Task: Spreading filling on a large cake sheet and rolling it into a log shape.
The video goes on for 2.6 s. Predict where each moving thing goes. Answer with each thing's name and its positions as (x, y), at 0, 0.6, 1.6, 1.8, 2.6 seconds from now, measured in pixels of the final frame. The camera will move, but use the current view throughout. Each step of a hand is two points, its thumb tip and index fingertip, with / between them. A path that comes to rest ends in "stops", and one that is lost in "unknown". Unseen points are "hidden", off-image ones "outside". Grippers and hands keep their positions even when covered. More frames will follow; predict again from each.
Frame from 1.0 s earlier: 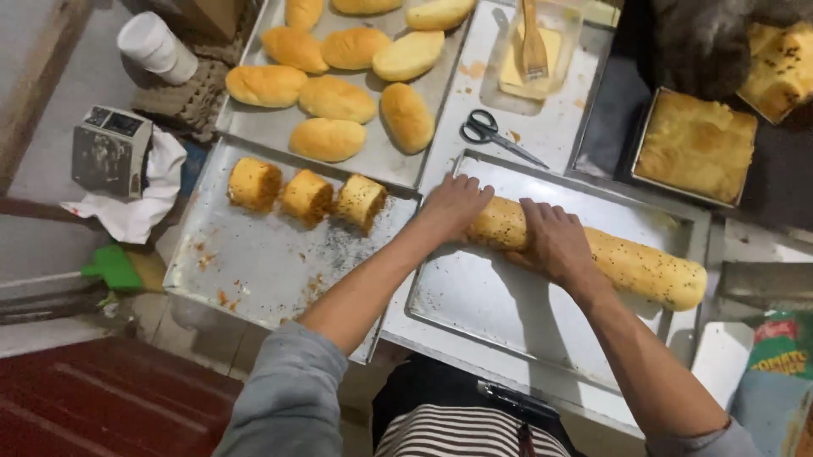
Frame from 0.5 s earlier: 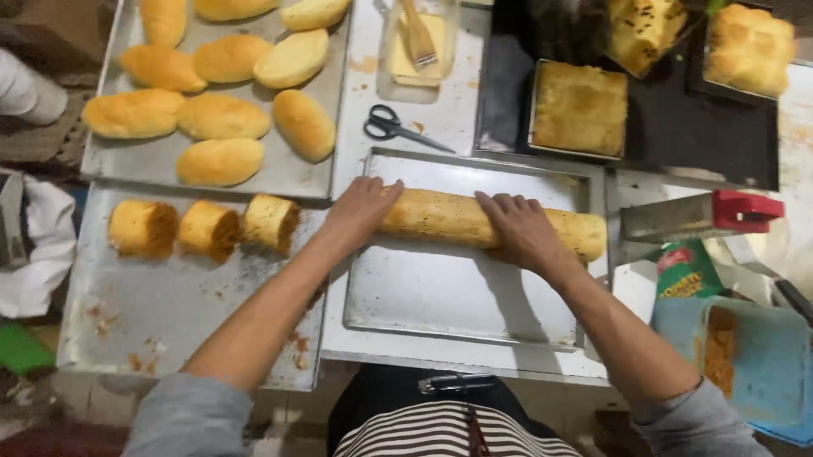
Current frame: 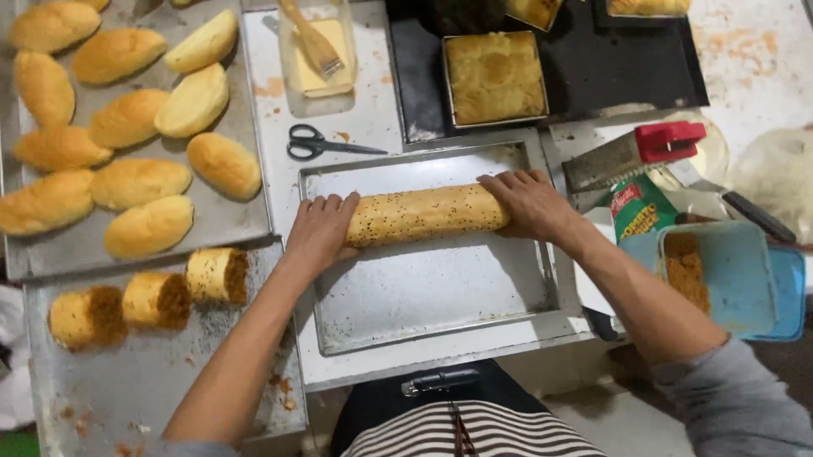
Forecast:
long rolled cake log: (426, 213) (434, 219) (449, 216) (440, 214) (434, 232)
left hand: (351, 255)/(356, 200) (455, 259)/(453, 186) (353, 261)/(349, 186) (355, 261)/(348, 199) (353, 271)/(352, 223)
right hand: (502, 230)/(477, 181) (568, 240)/(578, 206) (548, 262)/(561, 210) (511, 237)/(496, 169) (517, 248)/(486, 201)

